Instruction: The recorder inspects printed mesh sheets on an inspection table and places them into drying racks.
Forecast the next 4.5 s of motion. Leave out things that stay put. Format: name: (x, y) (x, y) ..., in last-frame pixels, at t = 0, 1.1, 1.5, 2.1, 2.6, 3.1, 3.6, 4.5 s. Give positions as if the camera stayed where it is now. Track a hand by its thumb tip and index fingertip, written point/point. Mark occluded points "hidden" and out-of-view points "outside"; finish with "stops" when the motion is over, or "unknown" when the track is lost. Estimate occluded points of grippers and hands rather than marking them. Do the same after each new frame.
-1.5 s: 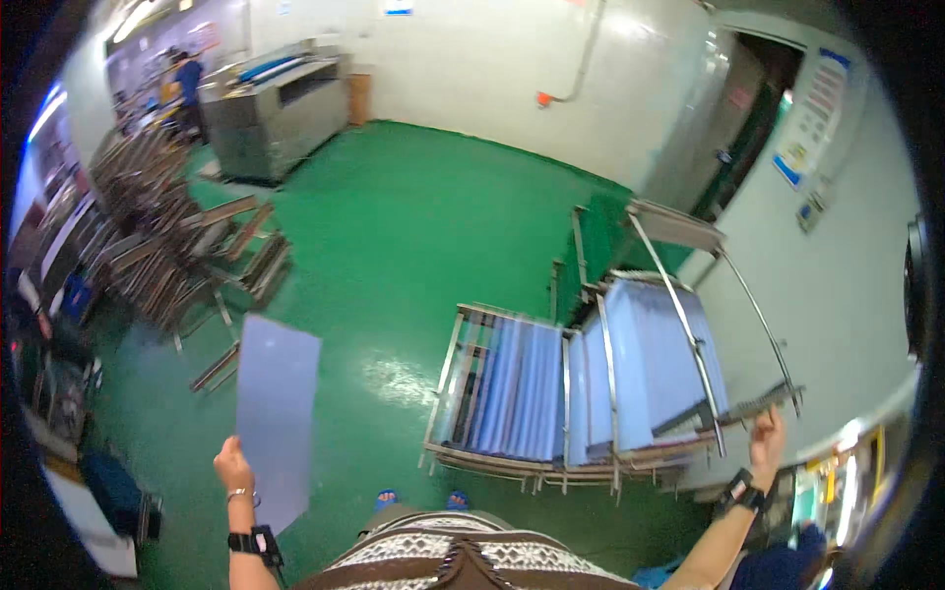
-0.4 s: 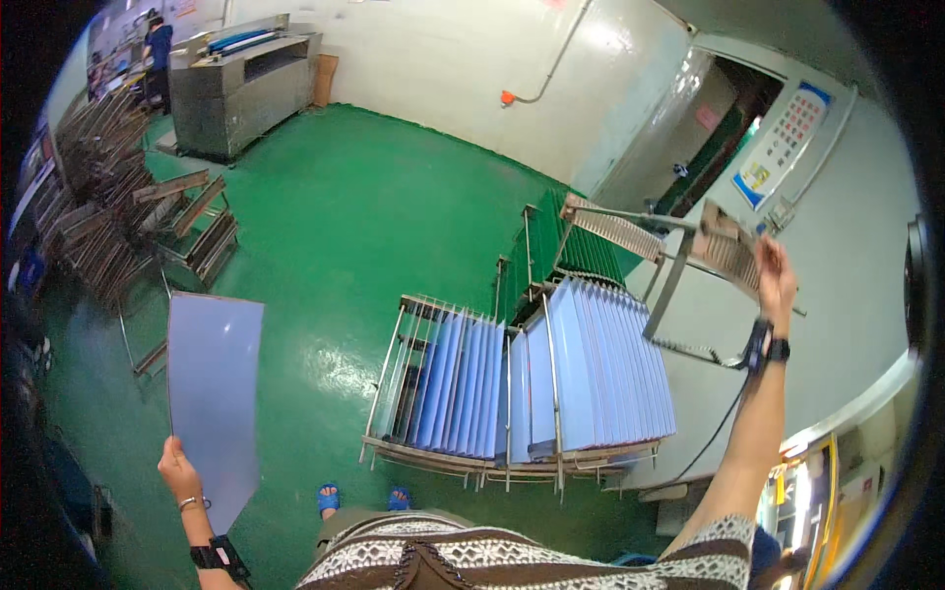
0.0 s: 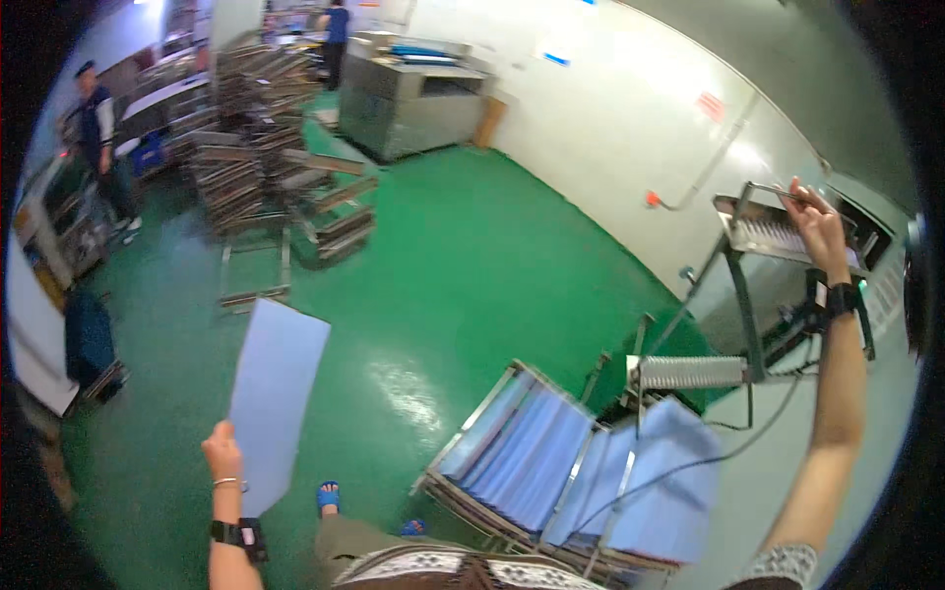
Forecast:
light blue coated panel: (276, 401) (137, 413) (136, 398) (96, 334) (110, 336) (100, 304) (63, 298) hidden
empty metal drying rack: (746, 307) (259, 268) (255, 221) (265, 261) stops
left hand: (228, 427)/(230, 427) (128, 448)/(134, 457) (125, 432)/(132, 439) (82, 363)/(82, 370) (88, 356)/(86, 364) (80, 319)/(85, 330) (50, 329)/(57, 343) unknown
right hand: (812, 199)/(804, 193) (265, 182)/(257, 185) (251, 147)/(248, 149) (292, 297)/(282, 301) (297, 338)/(288, 345) (293, 320)/(303, 334) (212, 297)/(212, 305) unknown

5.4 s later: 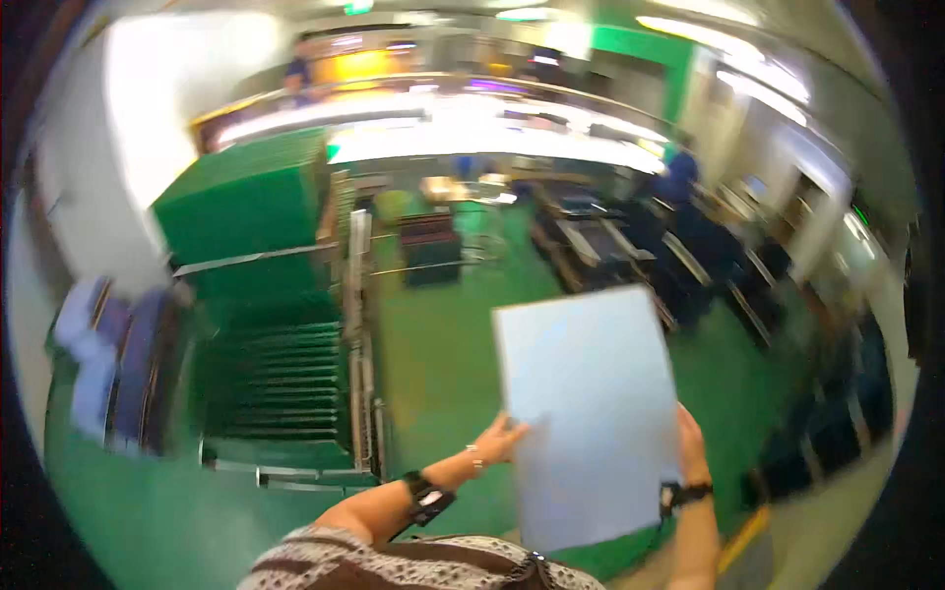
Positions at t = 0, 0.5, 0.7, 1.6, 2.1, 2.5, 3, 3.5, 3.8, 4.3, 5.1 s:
light blue coated panel: (588, 416) (558, 276) (568, 259) (571, 180) (562, 163) (547, 152) (531, 147) (520, 147) (537, 154) (530, 165) (537, 140)
left hand: (528, 437)/(517, 415) (549, 318)/(515, 329) (549, 314)/(526, 325) (558, 220)/(560, 231) (559, 189)/(563, 198) (551, 167)/(559, 175) (522, 170)/(529, 177) (483, 146)/(474, 152) (520, 145)/(513, 151) (506, 168)/(508, 175) (513, 144)/(520, 148)
right hand: (675, 415)/(671, 404) (611, 236)/(598, 238) (605, 214)/(593, 215) (582, 163)/(578, 168) (577, 154)/(575, 159) (554, 148)/(552, 153) (533, 140)/(530, 145) (545, 162)/(547, 167) (553, 173)/(550, 179) (545, 167)/(542, 173) (577, 151)/(576, 155)

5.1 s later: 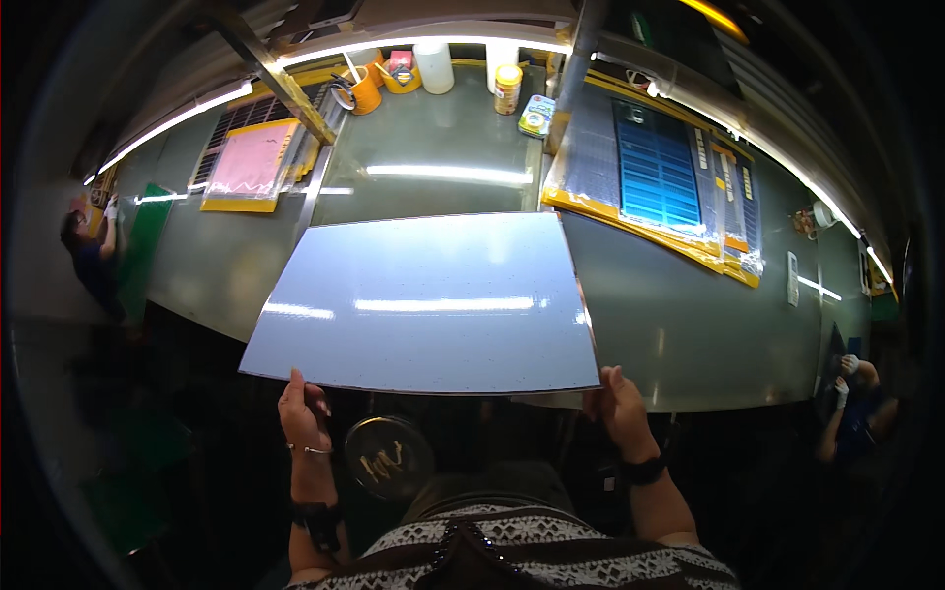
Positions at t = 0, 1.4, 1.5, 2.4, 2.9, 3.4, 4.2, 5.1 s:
light blue coated panel: (431, 305) (398, 312) (398, 312) (382, 302) (415, 291) (310, 265) stops
clear film with black grid pattern: (248, 118) (248, 118) (248, 118) (248, 118) (248, 118) (248, 118) (265, 160) (235, 270)
pink sheet in yellow-edged sleeve: (251, 164) (251, 164) (251, 164) (251, 164) (251, 164) (251, 164) (221, 156) (249, 147)
left hand: (291, 369)/(311, 393) (297, 374)/(326, 402) (297, 374)/(326, 402) (294, 358)/(319, 388) (344, 373)/(350, 395) (279, 212)/(276, 193) (234, 168)/(236, 157) (199, 345)/(210, 349)
right hand: (613, 371)/(591, 393) (632, 354)/(624, 373) (632, 354)/(624, 373) (619, 364)/(606, 376) (593, 397)/(586, 413) (346, 198)/(355, 206) (274, 170)/(279, 147) (300, 326)/(303, 330)

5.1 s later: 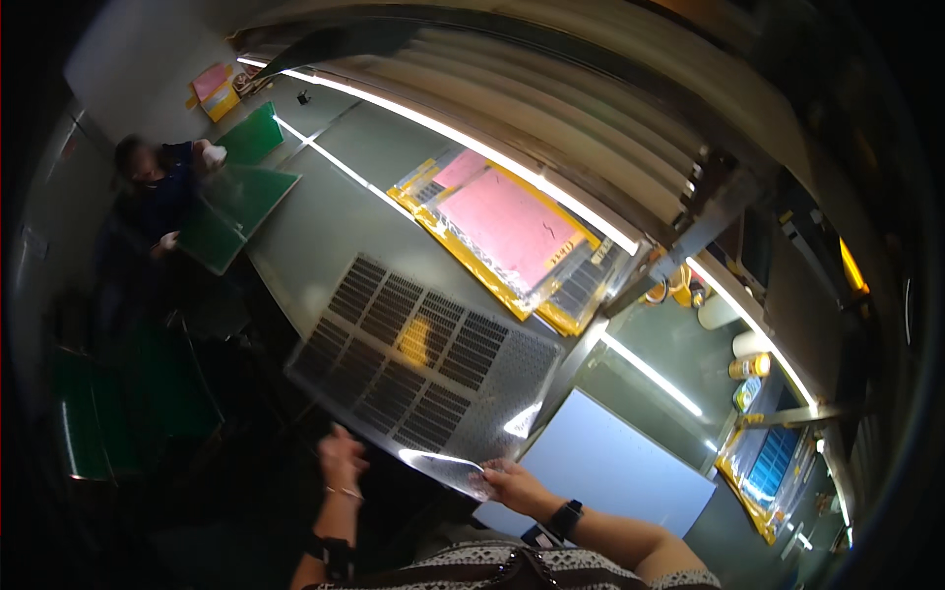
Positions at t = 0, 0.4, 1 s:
left hand: (341, 423)/(350, 430) (438, 464)/(450, 465) (447, 469)/(454, 459)
right hand: (486, 472)/(479, 468) (479, 492)/(482, 474) (459, 488)/(456, 467)

